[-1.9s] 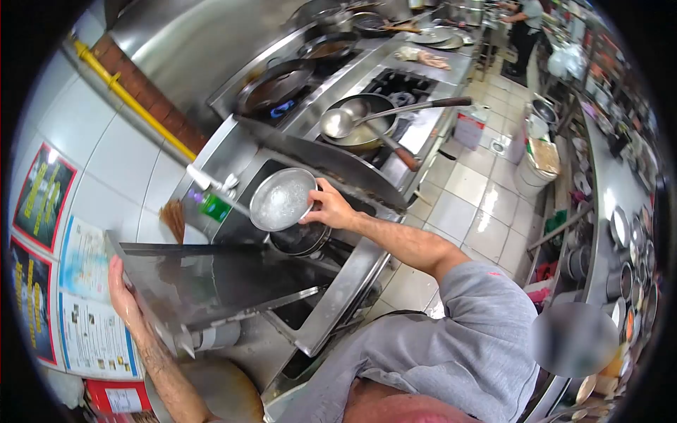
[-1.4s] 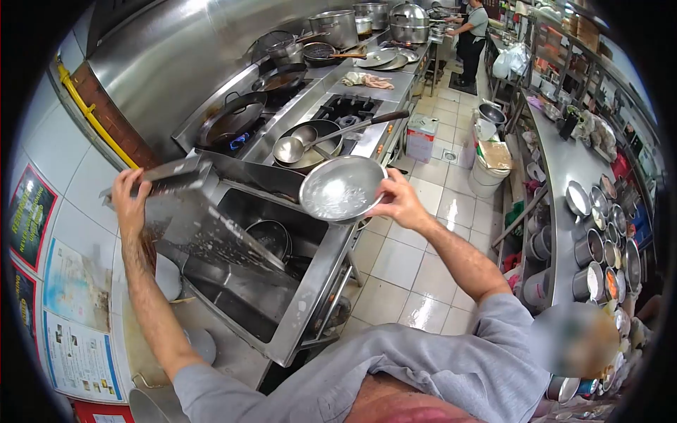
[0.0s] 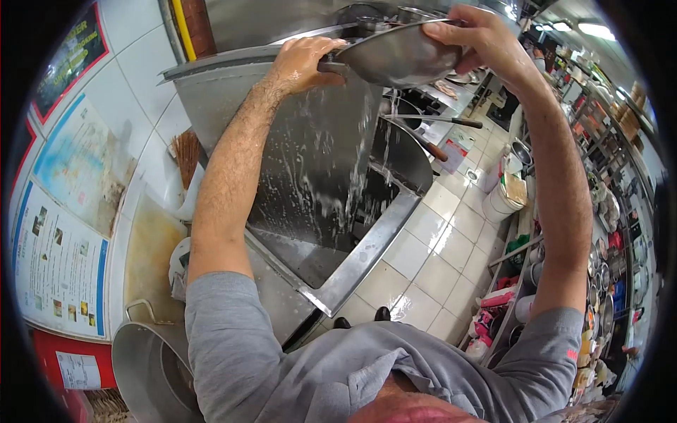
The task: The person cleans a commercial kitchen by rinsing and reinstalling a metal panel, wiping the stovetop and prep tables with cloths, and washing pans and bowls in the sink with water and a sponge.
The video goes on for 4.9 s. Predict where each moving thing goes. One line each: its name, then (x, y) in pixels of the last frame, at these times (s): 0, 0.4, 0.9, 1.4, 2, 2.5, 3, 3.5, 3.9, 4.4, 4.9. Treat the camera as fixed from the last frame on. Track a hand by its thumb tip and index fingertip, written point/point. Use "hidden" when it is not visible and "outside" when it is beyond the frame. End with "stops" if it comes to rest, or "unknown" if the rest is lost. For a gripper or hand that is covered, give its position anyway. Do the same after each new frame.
large stainless steel drip tray panel: (301, 153) (291, 147) (292, 147) (293, 147) (289, 139) (293, 162) (269, 189) (270, 194) (275, 168) (291, 180) (290, 166)
small steel bowl: (400, 55) (244, 44) (231, 48) (321, 53) (384, 198) (360, 194) (310, 193) (262, 161) (352, 173) (350, 306) (364, 273)
left hand: (340, 81)/(340, 40) (260, 81)/(247, 48) (241, 82)/(232, 60) (239, 61)/(224, 48) (233, 68)/(214, 58) (242, 93)/(232, 94) (195, 110)/(203, 112) (191, 108)/(202, 109) (196, 114)/(200, 105) (234, 100)/(215, 102) (202, 115)/(207, 98)
right hand: (432, 22)/(443, 32) (240, 16)/(273, 19) (262, 10)/(275, 22) (388, 21)/(358, 40) (411, 171)/(402, 178) (371, 201)/(366, 186) (316, 197)/(316, 192) (274, 173)/(277, 163) (375, 186)/(376, 173) (367, 280)/(366, 279) (381, 261)/(381, 255)

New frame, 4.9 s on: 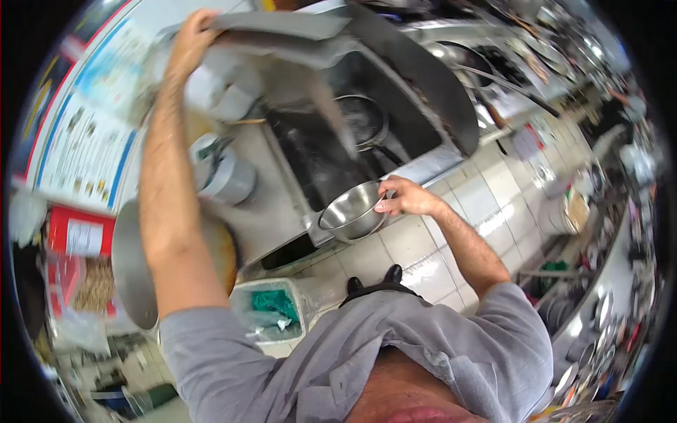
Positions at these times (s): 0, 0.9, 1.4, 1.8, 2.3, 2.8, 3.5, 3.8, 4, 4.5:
large stainless steel drip tray panel: (301, 79) (311, 58) (305, 46) (324, 40) (322, 67) (406, 22) (612, 133) (627, 158) (634, 165) (631, 172)
small steel bowl: (354, 211) (355, 111) hidden hidden hidden hidden hidden hidden hidden hidden
left hand: (212, 29)/(220, 13) (250, 0)/outside (380, 9)/outside outside (227, 47)/(238, 45) outside unknown
right hand: (375, 204)/(382, 200) (352, 104)/(357, 96) (371, 85)/(376, 82) (369, 89)/(381, 88) (365, 140)/(376, 131) (419, 138)/(428, 123) (561, 205)/(558, 199) (581, 212)/(582, 203) (592, 209)/(592, 197) (602, 205)/(600, 197)

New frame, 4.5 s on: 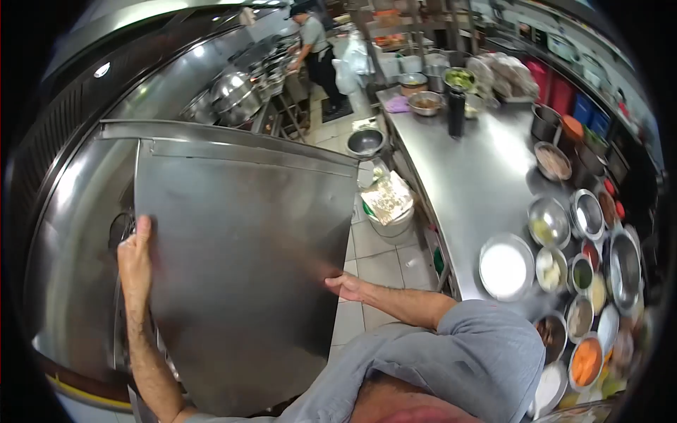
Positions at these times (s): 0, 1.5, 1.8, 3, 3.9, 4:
large stainless steel drip tray panel: (243, 264) (290, 129) (273, 123) (312, 146) (309, 146) (307, 142)
left hand: (140, 221)/(143, 257) (283, 138)/(279, 141) (259, 147)/(260, 147) (292, 182)/(291, 184) (301, 176)/(301, 178) (299, 174)/(299, 176)
right hand: (324, 286)/(317, 275) (305, 102)/(305, 105) (270, 90)/(274, 90) (351, 105)/(352, 106) (348, 110)/(353, 109) (345, 110)/(349, 109)

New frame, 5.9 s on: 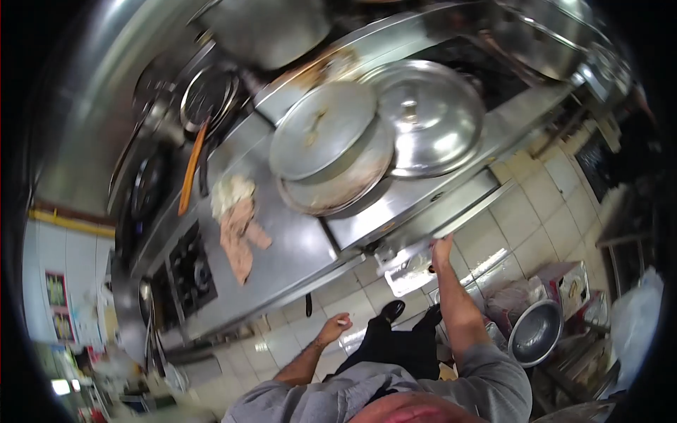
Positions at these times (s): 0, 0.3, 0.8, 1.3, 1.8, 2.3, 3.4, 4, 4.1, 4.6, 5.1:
white cloth: (232, 195) (232, 195) (236, 164) (196, 212) (185, 227) (198, 256) (160, 265) (162, 212) (150, 235) (144, 262) (166, 296)
pinkish-brown cloth: (241, 237) (241, 237) (270, 201) (252, 236) (264, 290) (209, 327) (213, 321) (209, 317) (209, 317) (208, 316) (208, 325)
left hand: (351, 324)/(348, 314) (273, 293)/(263, 282) (258, 176)/(247, 162) (230, 216)/(221, 210) (249, 289)/(241, 287) (186, 317)/(186, 319) (193, 313)/(188, 315) (191, 315)/(186, 316) (191, 315)/(187, 316) (193, 318)/(188, 315) (188, 328)/(186, 328)
right hand: (435, 238)/(443, 225) (425, 229)/(429, 215) (420, 327)/(423, 318) (357, 318)/(361, 299) (211, 246)/(203, 227) (205, 267)/(199, 254) (157, 266)/(158, 267) (165, 212)/(162, 209) (151, 234)/(150, 232) (150, 264)/(146, 265) (172, 311)/(175, 309)

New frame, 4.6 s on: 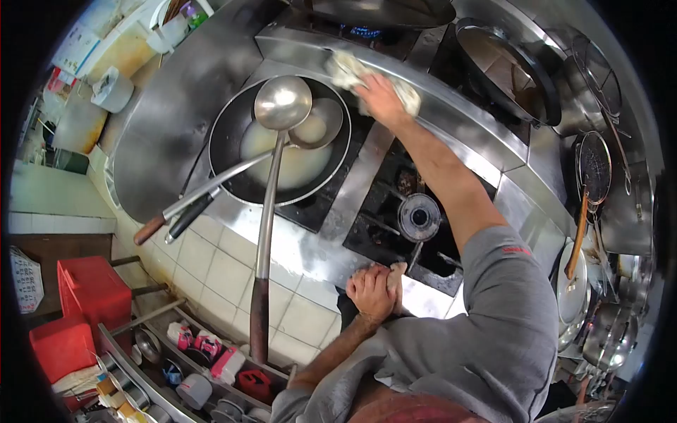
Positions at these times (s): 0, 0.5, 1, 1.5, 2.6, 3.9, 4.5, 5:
white cloth: (372, 87) (371, 198) (461, 313) (295, 253) (527, 219) hidden hidden hidden
pinkish-brown cloth: (395, 283) (389, 302) (329, 361) (275, 340) (496, 330) hidden hidden hidden
left hand: (392, 282)/(386, 271) (383, 299)/(374, 291) (314, 348)/(311, 337) (261, 342)/(264, 339) (515, 319)/(510, 308) (300, 408)/(301, 407) outside outside
right hand: (365, 96)/(355, 85) (339, 217)/(340, 214) (442, 327)/(440, 312) (287, 275)/(270, 259) (514, 217)/(515, 205) (298, 359)/(288, 352) (233, 338)/(230, 335) outside

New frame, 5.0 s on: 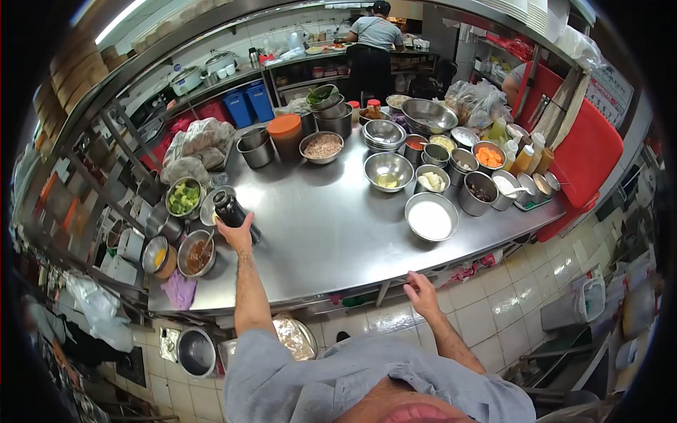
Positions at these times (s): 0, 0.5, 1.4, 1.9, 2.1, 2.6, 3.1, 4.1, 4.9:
black metal water bottle: (233, 215) (257, 234) (303, 239) (297, 248) (293, 254) (286, 259) (278, 257) (250, 245) (230, 220)
left hand: (250, 214)/(216, 217) (272, 233)/(248, 226) (290, 209)/(250, 190) (267, 214)/(217, 197) (260, 217)/(208, 202) (249, 221)/(193, 207) (239, 221)/(183, 208) (264, 245)/(212, 222) (242, 222)/(214, 221)
right hand: (409, 286)/(411, 273) (368, 259)/(369, 244) stops

